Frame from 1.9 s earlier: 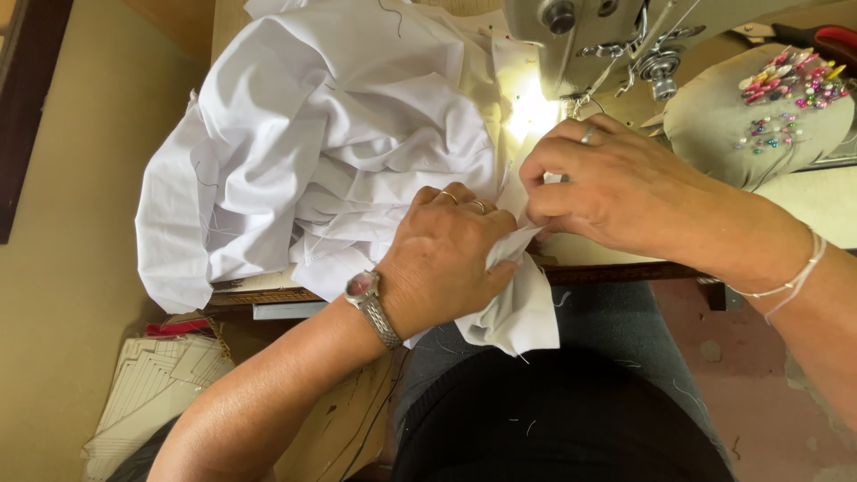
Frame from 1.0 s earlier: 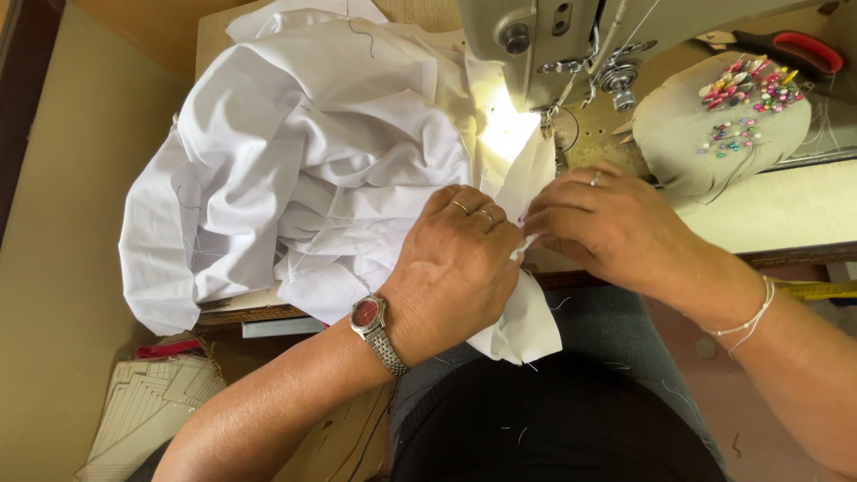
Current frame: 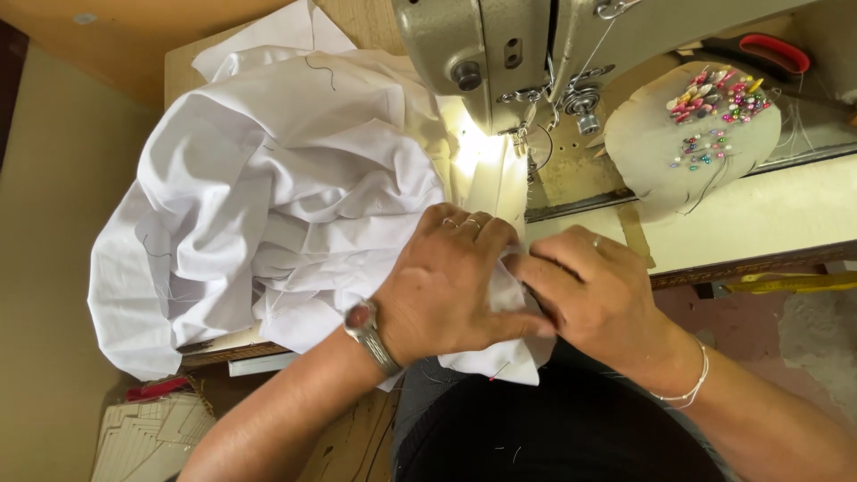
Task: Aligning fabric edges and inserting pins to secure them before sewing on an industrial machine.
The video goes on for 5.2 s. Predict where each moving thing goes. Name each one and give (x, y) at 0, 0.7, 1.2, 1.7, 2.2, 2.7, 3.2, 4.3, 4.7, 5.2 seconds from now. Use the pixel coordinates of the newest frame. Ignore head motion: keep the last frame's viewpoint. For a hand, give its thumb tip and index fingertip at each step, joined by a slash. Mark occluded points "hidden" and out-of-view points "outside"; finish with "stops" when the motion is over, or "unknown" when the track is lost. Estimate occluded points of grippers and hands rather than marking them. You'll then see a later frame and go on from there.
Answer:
left hand: (545, 322)/(504, 264) (485, 234)/(477, 234) (492, 242)/(482, 242) (502, 246)/(495, 251) (512, 249)/(487, 263) (521, 262)/(499, 266) (516, 206)/(515, 194) (478, 171)/(469, 211) (473, 175)/(466, 212) (475, 180)/(472, 210)
right hand: (518, 287)/(518, 258) (528, 184)/(533, 168) (517, 193)/(523, 185) (538, 189)/(535, 190) (514, 230)/(526, 223) (527, 236)/(515, 209) (538, 249)/(534, 247) (474, 255)/(458, 217) (501, 222)/(495, 204) (531, 159)/(533, 151)

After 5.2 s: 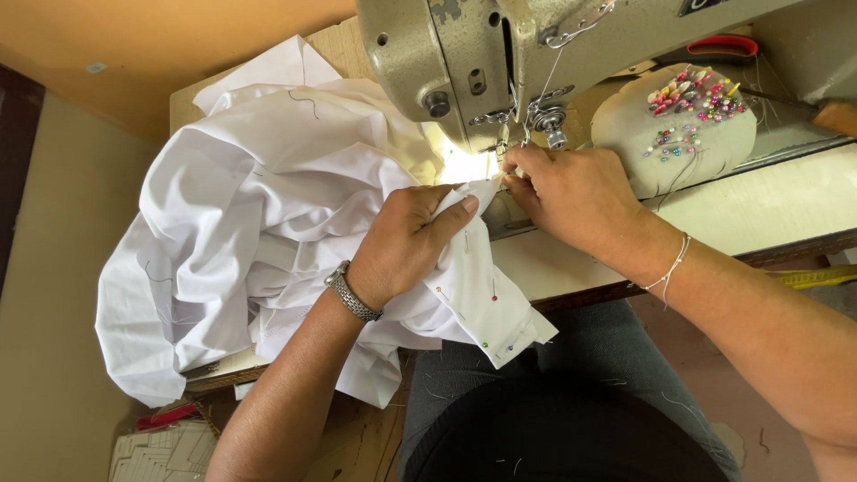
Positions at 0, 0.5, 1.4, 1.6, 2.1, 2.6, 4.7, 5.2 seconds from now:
left hand: (463, 198)/(463, 227) (471, 207)/(478, 221) (477, 204)/(480, 224) (477, 206)/(480, 220) (463, 191)/(465, 220) (517, 253)/(506, 233) (505, 289)/(518, 198) (507, 286)/(518, 197)
right hand: (517, 175)/(517, 167) (514, 181)/(519, 170) (516, 179)/(528, 184) (516, 176)/(521, 183) (516, 185)/(518, 171) (524, 229)/(531, 221) unknown

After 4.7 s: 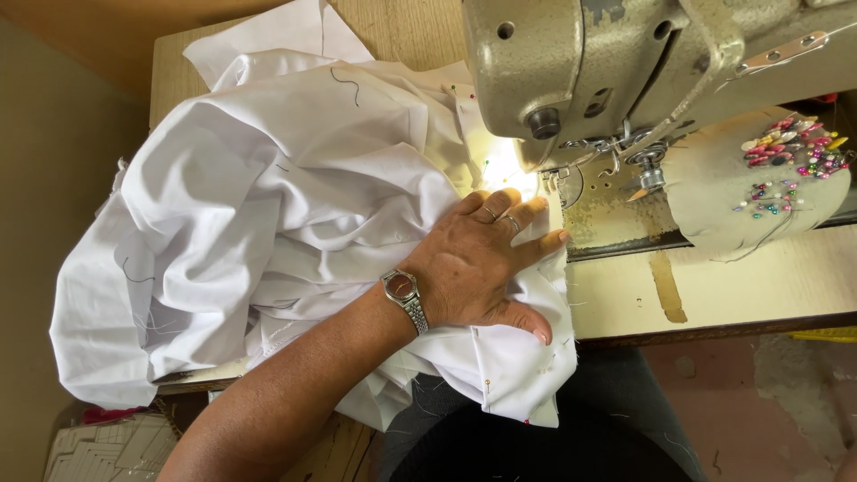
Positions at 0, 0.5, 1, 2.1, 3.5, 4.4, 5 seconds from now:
left hand: (543, 336)/(562, 231) (545, 332)/(562, 229) (547, 336)/(563, 229) (549, 304)/(566, 237) (487, 311)/(493, 282) (507, 319)/(501, 295) (485, 309)/(498, 283)

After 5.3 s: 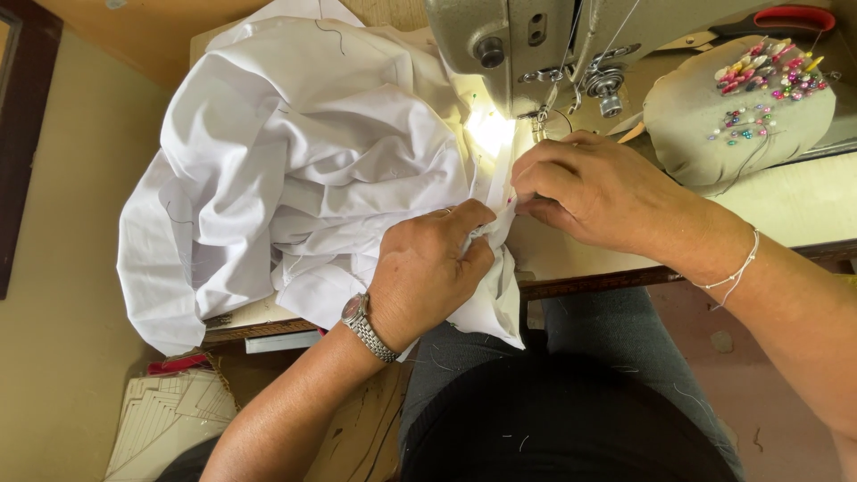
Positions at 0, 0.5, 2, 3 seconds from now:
left hand: (474, 243)/(486, 222) (477, 250)/(486, 233) (547, 280)/(538, 202) (542, 267)/(532, 194)
right hand: (519, 207)/(525, 187) (541, 192)/(541, 197) (578, 239)/(563, 236) (575, 238)/(556, 230)

